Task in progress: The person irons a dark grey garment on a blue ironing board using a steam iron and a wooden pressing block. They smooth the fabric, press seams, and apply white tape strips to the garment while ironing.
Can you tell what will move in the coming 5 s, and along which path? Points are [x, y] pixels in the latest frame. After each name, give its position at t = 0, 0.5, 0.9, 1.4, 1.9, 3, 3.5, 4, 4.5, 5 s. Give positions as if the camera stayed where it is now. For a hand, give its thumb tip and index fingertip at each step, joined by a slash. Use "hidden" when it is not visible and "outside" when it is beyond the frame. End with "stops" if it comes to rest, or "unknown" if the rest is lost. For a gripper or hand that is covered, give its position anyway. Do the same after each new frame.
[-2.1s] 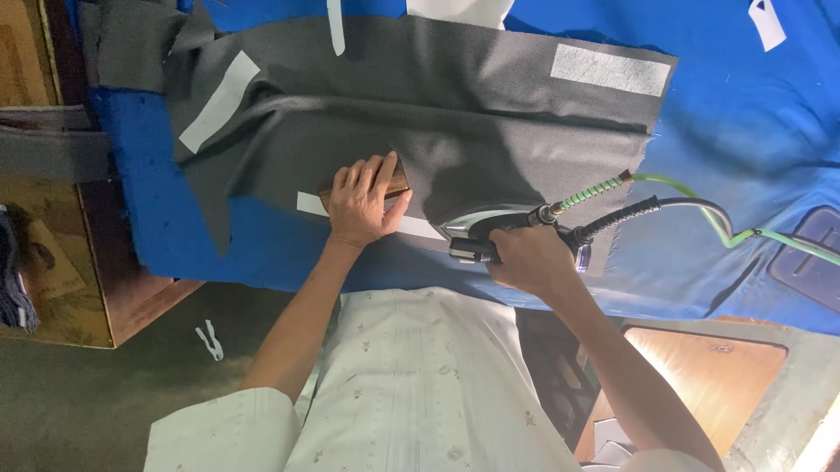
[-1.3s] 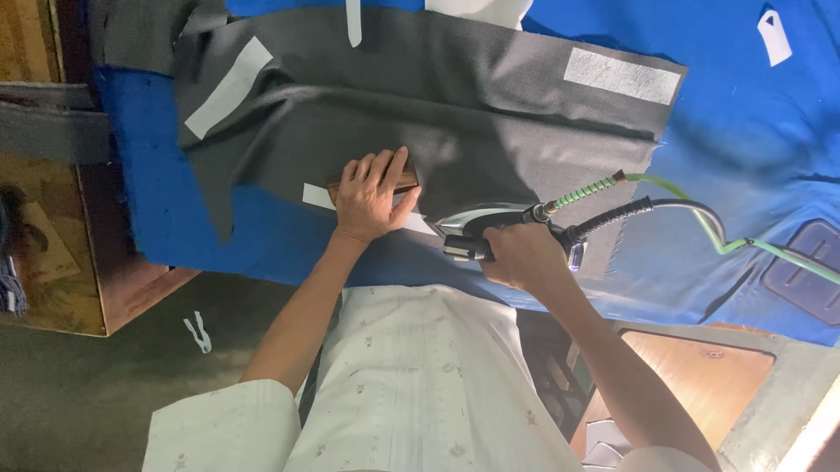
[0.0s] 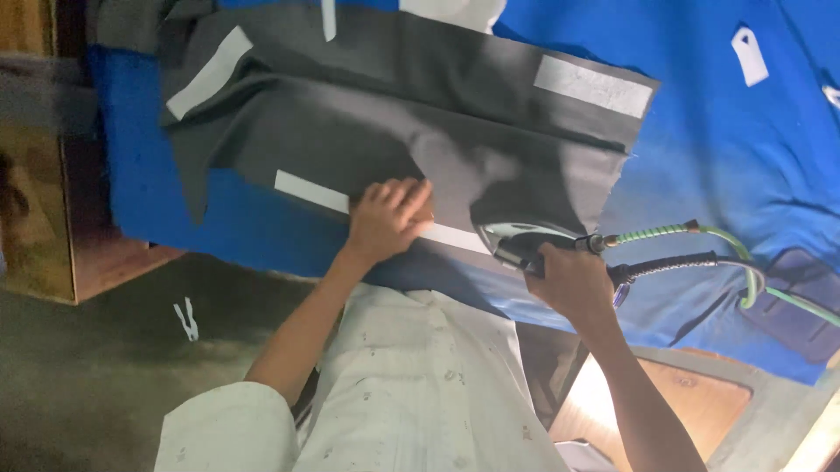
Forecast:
steam iron: [543, 254] [543, 252] [534, 249] [533, 256] [532, 255] hidden hidden [521, 246] [537, 245] [540, 246]
wooden pressing block: [391, 206] [379, 197] [390, 199] [399, 208] [414, 207] [436, 213] [436, 213] [436, 213] [434, 203] [406, 187]
left hand: [432, 225]/[434, 188] [419, 207]/[411, 170] [429, 217]/[425, 179] [438, 227]/[433, 187] [443, 229]/[437, 196] outside outside outside [457, 208]/[458, 182] [427, 208]/[418, 176]
right hand: [528, 274]/[549, 264] [533, 273]/[547, 263] [524, 271]/[536, 262] [520, 287]/[531, 272] [528, 275]/[543, 267] unknown

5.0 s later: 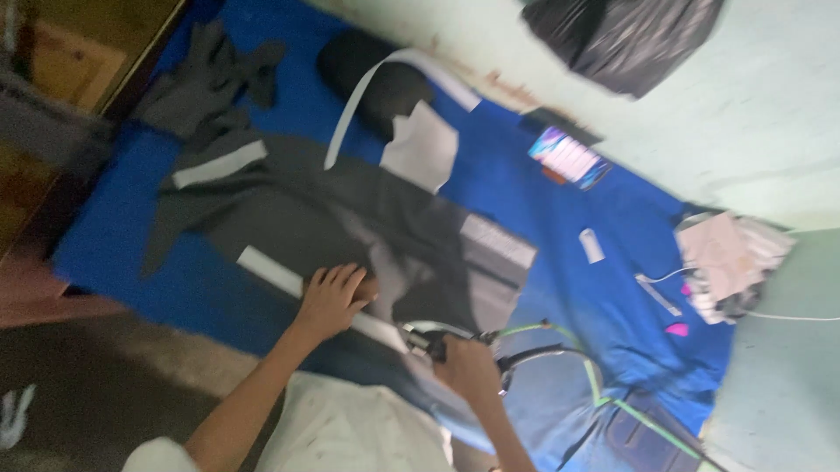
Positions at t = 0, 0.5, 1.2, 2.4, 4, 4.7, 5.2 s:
steam iron: [453, 349] [456, 353] [453, 357] [450, 359] hidden [626, 440] [626, 440]
wooden pressing block: [348, 287] [346, 289] [344, 289] [341, 289] [506, 299] stops
long white tape strip with rounded end: [370, 73] [370, 73] [370, 73] [370, 73] [370, 73] [360, 70] [395, 231]
left hand: [366, 300]/[364, 273] [374, 301]/[370, 268] [375, 301]/[372, 268] [370, 298]/[369, 266] [416, 233]/[413, 226] [341, 128]/[339, 127] [409, 313]/[429, 304]
right hand: [441, 360]/[450, 354] [443, 373]/[449, 362] [457, 373]/[454, 377] [436, 376]/[448, 372] [599, 378]/[609, 368] [354, 377]/[350, 375] [399, 321]/[400, 314]

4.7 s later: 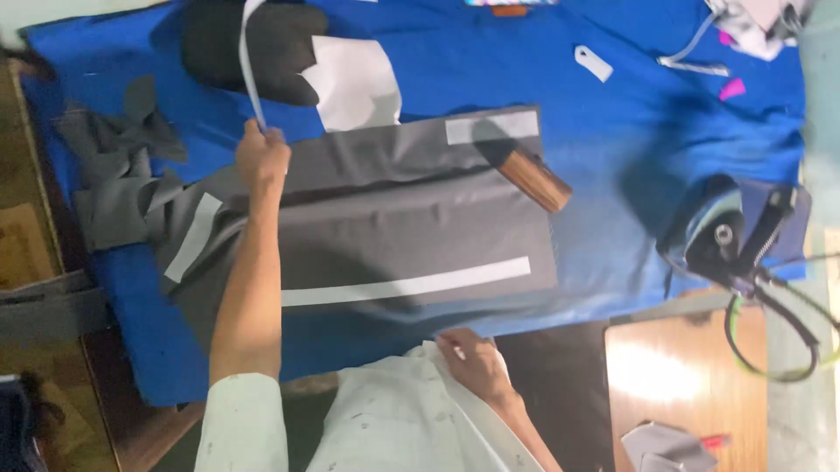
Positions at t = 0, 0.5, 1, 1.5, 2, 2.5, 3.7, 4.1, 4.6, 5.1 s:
long white tape strip with rounded end: [245, 39] [389, 194] [376, 248] [417, 262] [412, 258] stops
left hand: [268, 130]/[266, 129] [453, 265]/[466, 240] [307, 230]/[324, 216] [318, 281]/[319, 298] [317, 278]/[321, 293] [312, 273]/[316, 291] [397, 284]/[397, 260] [396, 283]/[397, 260] [395, 281]/[397, 258] [461, 257]/[455, 233]
right hand: [442, 342]/[439, 340] [448, 290]/[446, 273] [507, 263]/[505, 270] [521, 242]/[535, 250] [482, 273]/[489, 253] [480, 268]/[487, 249] [472, 269]/[475, 250] [467, 273]/[472, 252] [468, 273]/[472, 252] [485, 277]/[485, 267]

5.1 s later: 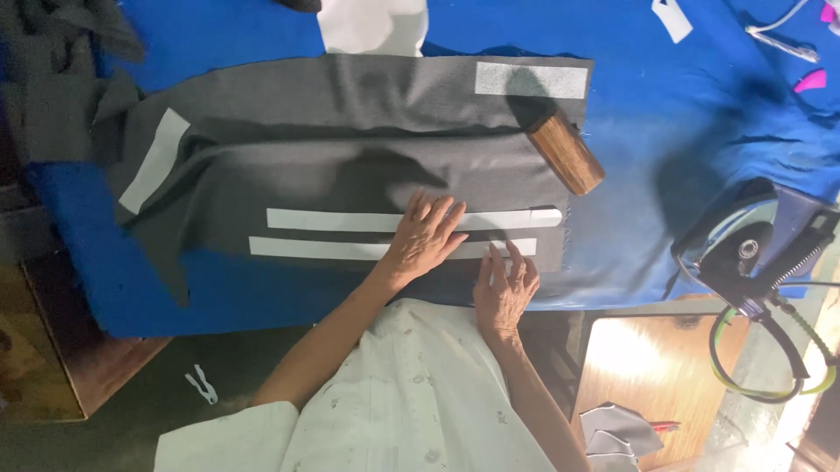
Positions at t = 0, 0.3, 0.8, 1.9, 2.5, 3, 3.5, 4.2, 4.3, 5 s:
steam iron: [751, 250] [751, 250] [751, 250] [751, 250] [751, 250] [751, 250] [754, 254] [629, 285] [562, 273] [476, 224]
left hand: [466, 232]/[464, 206] [469, 230]/[464, 213] [470, 228]/[464, 211] [392, 243]/[393, 214] [410, 257]/[417, 231] [413, 253]/[416, 229] [413, 252]/[419, 229] [409, 247]/[413, 233] [410, 250]/[418, 230] [349, 266]/[350, 243]
right hand: [488, 258]/[491, 247] [490, 257]/[493, 246] [490, 257]/[494, 242] [462, 242]/[470, 221] [461, 243]/[470, 223] [659, 226]/[696, 219] [805, 227]/[799, 257] [627, 258]/[644, 250] [537, 267]/[568, 266] [477, 259]/[473, 237]

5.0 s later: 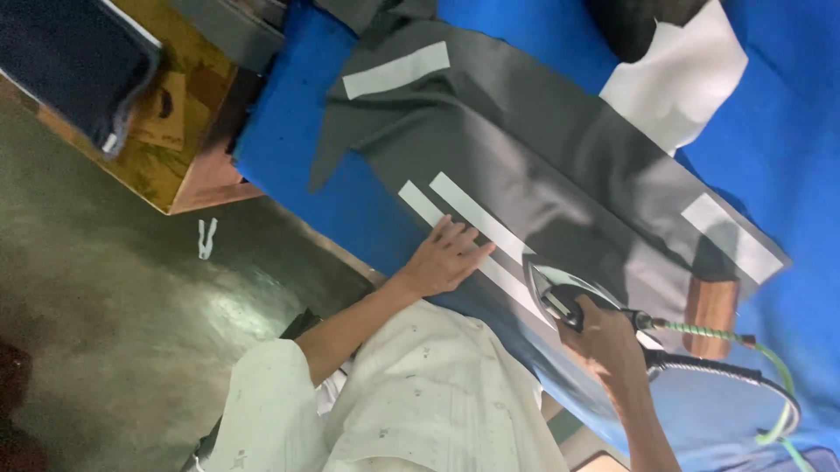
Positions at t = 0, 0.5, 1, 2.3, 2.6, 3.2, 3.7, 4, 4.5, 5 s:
steam iron: [584, 305] [583, 308] [583, 309] [566, 305] [546, 279] [532, 267] stops
left hand: [477, 264]/[492, 247] [482, 274]/[500, 253] [480, 267]/[491, 247] [470, 251]/[483, 230] [462, 248]/[480, 226] [443, 230]/[457, 206] stops
right hand: [567, 335]/[577, 315] [565, 323]/[581, 319] [564, 321]/[585, 322] [557, 331]/[567, 323] [525, 307]/[542, 297] [517, 296]/[534, 286] stops

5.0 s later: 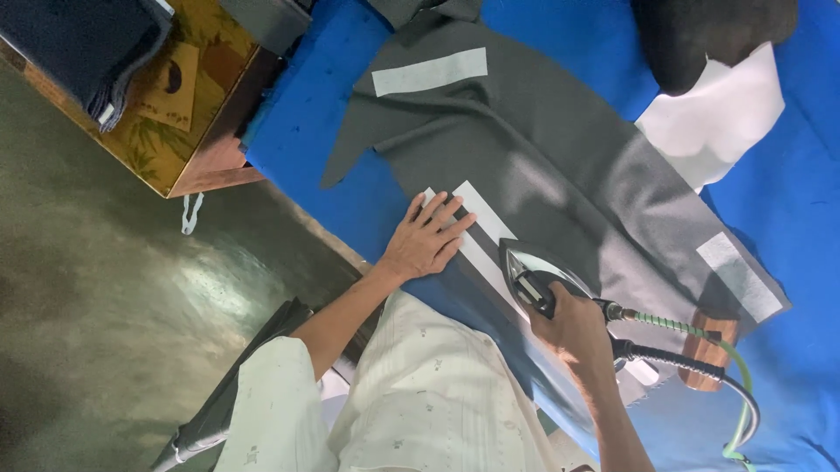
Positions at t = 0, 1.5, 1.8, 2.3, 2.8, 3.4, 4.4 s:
steam iron: [555, 290] [557, 294] [552, 293] [537, 285] [518, 256] [513, 261] [500, 217]
left hand: [461, 240]/[477, 217] [463, 236]/[482, 219] [453, 229]/[467, 211] [442, 216]/[455, 198] [438, 201]/[456, 194] [458, 188]/[447, 185] [702, 243]/[690, 233]
right hand: [530, 309]/[546, 309] [531, 311]/[547, 300] [525, 306]/[550, 313] [508, 305]/[525, 300] [495, 275]/[511, 270] [486, 284]/[503, 272] [475, 204]/[475, 208]

